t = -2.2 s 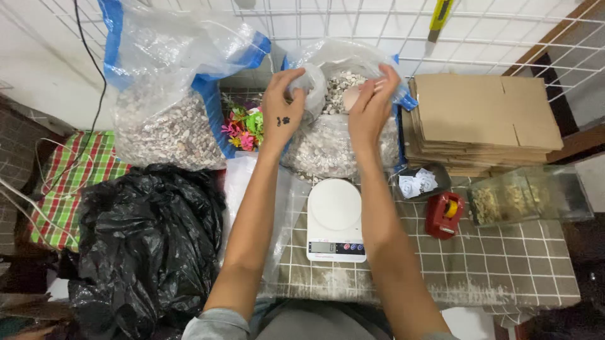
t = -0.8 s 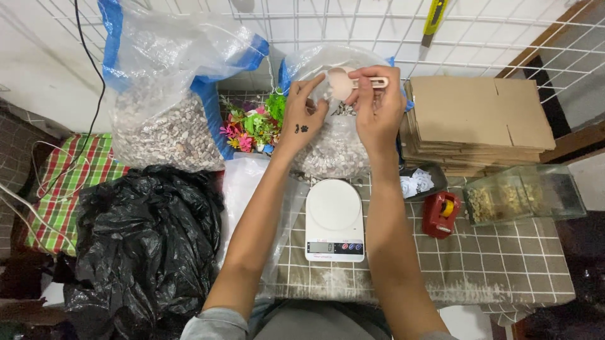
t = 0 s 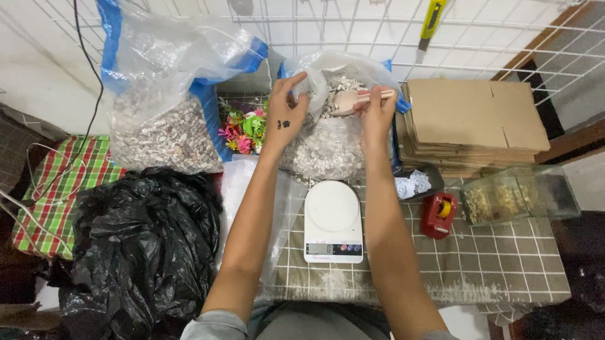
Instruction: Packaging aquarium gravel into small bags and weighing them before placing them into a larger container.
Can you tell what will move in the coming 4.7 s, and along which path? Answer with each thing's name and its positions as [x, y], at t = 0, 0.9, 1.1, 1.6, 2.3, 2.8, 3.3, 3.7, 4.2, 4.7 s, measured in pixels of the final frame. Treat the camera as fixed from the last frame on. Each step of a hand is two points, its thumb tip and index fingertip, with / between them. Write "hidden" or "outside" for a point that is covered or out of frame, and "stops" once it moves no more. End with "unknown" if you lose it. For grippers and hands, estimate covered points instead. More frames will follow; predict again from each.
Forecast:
pale pink plastic scoop: [357, 99] [376, 82] [369, 83] [352, 85] [346, 94] [359, 97] [361, 95] [388, 81] [354, 81] [375, 79]
small clear plastic bag: [311, 94] [322, 100] [322, 100] [319, 99] [298, 96] [300, 96] [317, 94] [323, 97] stops
left hand: [300, 96]/[305, 73] [320, 105]/[321, 81] [322, 103]/[323, 80] [318, 102]/[321, 79] [283, 95]/[290, 71] [291, 97]/[296, 73] [306, 102]/[312, 73] [312, 104]/[316, 76] [317, 95]/[320, 72] [308, 97]/[318, 84]
right hand: [377, 88]/[377, 88] [409, 69]/[405, 74] [398, 72]/[394, 73] [368, 76]/[365, 76] [361, 81]/[360, 83] [385, 87]/[380, 88] [386, 86]/[382, 87] [422, 76]/[415, 78] [370, 76]/[365, 74] [399, 74]/[394, 74]

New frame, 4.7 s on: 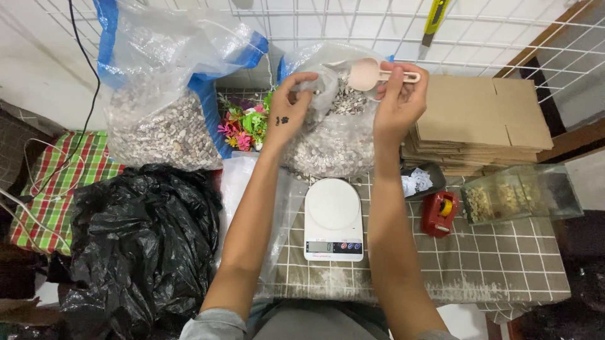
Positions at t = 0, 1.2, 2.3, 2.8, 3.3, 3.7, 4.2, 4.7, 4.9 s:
pale pink plastic scoop: [376, 75] [365, 88] [359, 96] [387, 80] [346, 85] [359, 90] [334, 90] [363, 89] [349, 97]
small clear plastic bag: [320, 93] [305, 96] [313, 96] [319, 94] [318, 96] [317, 96] [291, 86] [294, 87] [296, 87]
left hand: [308, 93]/[317, 79] [288, 80]/[293, 72] [303, 95]/[311, 76] [311, 91]/[317, 70] [311, 90]/[317, 71] [298, 90]/[313, 79] [268, 76]/[281, 65] [273, 77]/[284, 64] [277, 77]/[289, 65]
right hand: [401, 69]/[396, 69] [383, 75]/[378, 77] [384, 87]/[381, 86] [422, 72]/[416, 72] [363, 78]/[358, 77] [379, 75]/[375, 71] [352, 80]/[348, 80] [379, 73]/[376, 81] [365, 82]/[364, 87]

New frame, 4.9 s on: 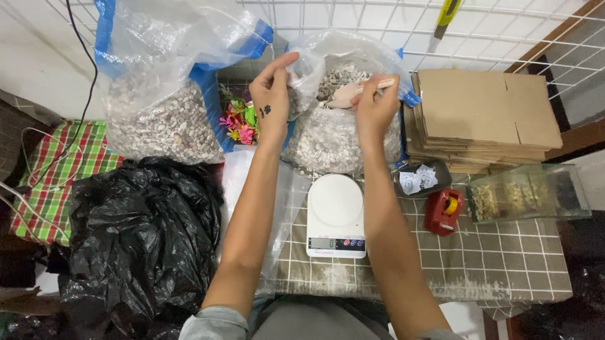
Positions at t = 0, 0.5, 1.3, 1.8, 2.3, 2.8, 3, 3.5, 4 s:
pale pink plastic scoop: [357, 92] [358, 87] [364, 70] [372, 73] [363, 90] [383, 77] [388, 66] [353, 69] [353, 92]
small clear plastic bag: [302, 80] [321, 88] [325, 90] [321, 89] [322, 89] [320, 89] [322, 89] [318, 91] [309, 89]
left hand: [283, 70]/[297, 57] [303, 74]/[314, 63] [318, 89]/[321, 61] [312, 88]/[315, 60] [315, 84]/[316, 61] [308, 84]/[314, 62] [303, 72]/[316, 58] [302, 75]/[311, 59] [288, 82]/[299, 64]
right hand: [374, 76]/[373, 82] [372, 82]/[371, 83] [385, 63]/[381, 61] [386, 69]/[380, 65] [381, 81]/[382, 83] [410, 71]/[405, 74] [420, 65]/[412, 65] [366, 72]/[359, 63] [373, 79]/[370, 82]

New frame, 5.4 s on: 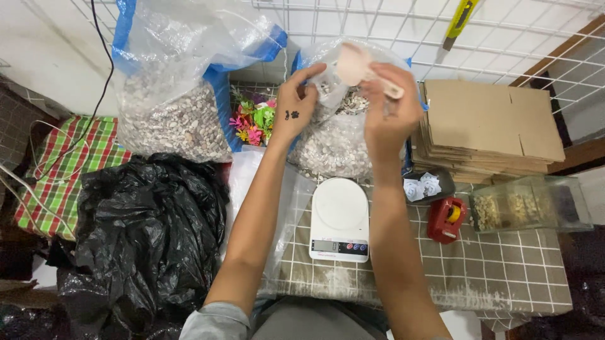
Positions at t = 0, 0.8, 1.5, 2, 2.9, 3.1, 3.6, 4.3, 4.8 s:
pale pink plastic scoop: [363, 71] [324, 101] [331, 97] [362, 89] [366, 98] [363, 96] [376, 86] [377, 71] [366, 96]
small clear plastic bag: [327, 95] [284, 111] [277, 100] [281, 99] [326, 98] [327, 101] [323, 98] [330, 98] [323, 100]
left hand: [311, 89]/[328, 66] [275, 87]/[286, 86] [259, 75]/[269, 74] [265, 75]/[278, 71] [316, 86]/[323, 65] [315, 90]/[324, 77] [308, 94]/[324, 75] [323, 95]/[331, 70] [319, 94]/[321, 70]
right hand: [375, 78]/[376, 70] [330, 88]/[330, 93] [341, 83]/[339, 91] [387, 79]/[379, 88] [382, 93]/[386, 84] [380, 87]/[383, 82] [401, 87]/[404, 81] [394, 78]/[396, 63] [379, 87]/[380, 84]

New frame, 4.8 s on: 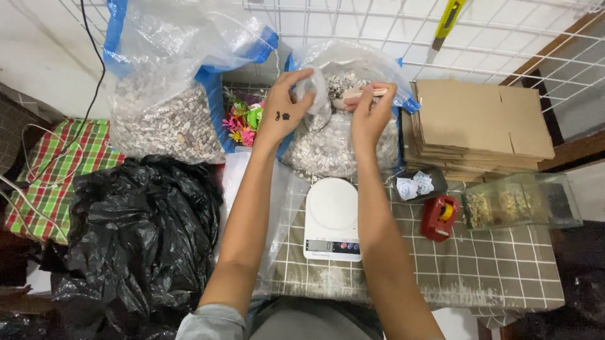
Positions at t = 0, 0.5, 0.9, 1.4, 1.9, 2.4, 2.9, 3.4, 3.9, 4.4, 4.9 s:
pale pink plastic scoop: [357, 95] [359, 95] [371, 88] [367, 78] [342, 82] [374, 80] [363, 95] [371, 90] [365, 76] [366, 84] [355, 101]
left hand: [311, 93]/[313, 70] [315, 91]/[316, 70] [312, 88]/[316, 68] [318, 90]/[321, 66] [314, 89]/[317, 65] [298, 90]/[312, 66] [296, 92]/[308, 71] [299, 90]/[315, 76] [307, 90]/[320, 70] [324, 87]/[318, 78] [313, 91]/[307, 90]
right hand: [370, 86]/[371, 84] [377, 92]/[379, 89] [393, 89]/[397, 85] [394, 76]/[394, 70] [353, 85]/[347, 80] [395, 79]/[395, 69] [384, 87]/[383, 86] [399, 81]/[397, 81] [391, 72]/[386, 67] [380, 82]/[378, 82] [362, 97]/[370, 93]

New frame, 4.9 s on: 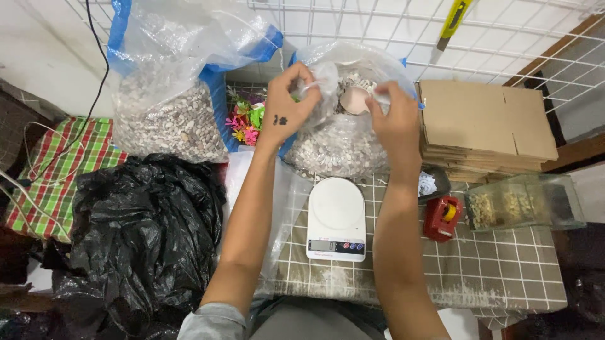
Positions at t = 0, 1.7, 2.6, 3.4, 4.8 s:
pale pink plastic scoop: [360, 100] [375, 136] [368, 110] [389, 178] [386, 176]
small clear plastic bag: [320, 95] [326, 181] [337, 195] [339, 214] [338, 206]
right hand: [367, 96]/[375, 92] [341, 182]/[339, 181] [382, 134]/[388, 122] [416, 156]/[410, 140] [413, 156]/[406, 148]

